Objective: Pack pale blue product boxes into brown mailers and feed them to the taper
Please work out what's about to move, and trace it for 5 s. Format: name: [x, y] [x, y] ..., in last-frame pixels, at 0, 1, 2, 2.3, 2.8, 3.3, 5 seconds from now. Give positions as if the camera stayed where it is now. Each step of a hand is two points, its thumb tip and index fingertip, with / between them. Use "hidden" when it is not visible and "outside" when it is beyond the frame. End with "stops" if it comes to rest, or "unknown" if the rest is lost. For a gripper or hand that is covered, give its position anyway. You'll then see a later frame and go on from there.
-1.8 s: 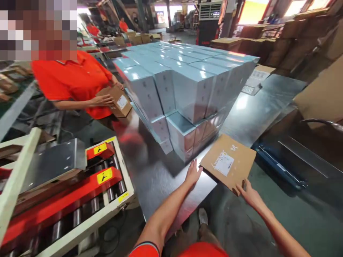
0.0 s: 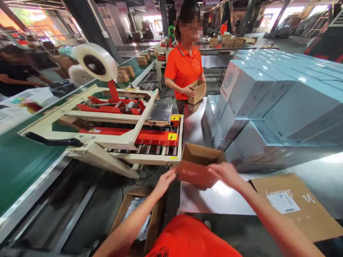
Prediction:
brown cardboard mailer: [199, 166] [207, 187] [207, 175] [202, 149] [191, 128] [174, 122] hidden
left hand: [176, 174]/[178, 167] [191, 157]/[195, 158] [193, 155]/[193, 150] [168, 169]/[168, 170] unknown

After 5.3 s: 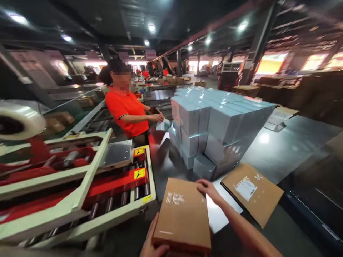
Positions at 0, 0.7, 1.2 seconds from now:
brown cardboard mailer: [183, 214] [180, 215] [192, 211]
pale blue product box: [204, 167] [190, 169] [189, 206]
left hand: [166, 239]/[162, 217] [155, 204]/[156, 196] [168, 199]/[170, 201]
right hand: [195, 187]/[194, 187] [189, 166]/[191, 150] [208, 198]/[204, 180]

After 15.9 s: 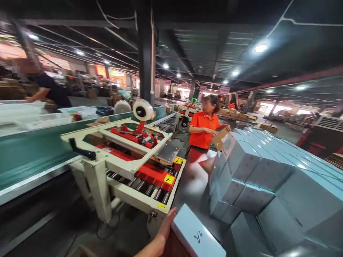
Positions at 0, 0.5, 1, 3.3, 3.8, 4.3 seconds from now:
brown cardboard mailer: hidden hidden hidden [190, 218] [183, 227] [187, 239]

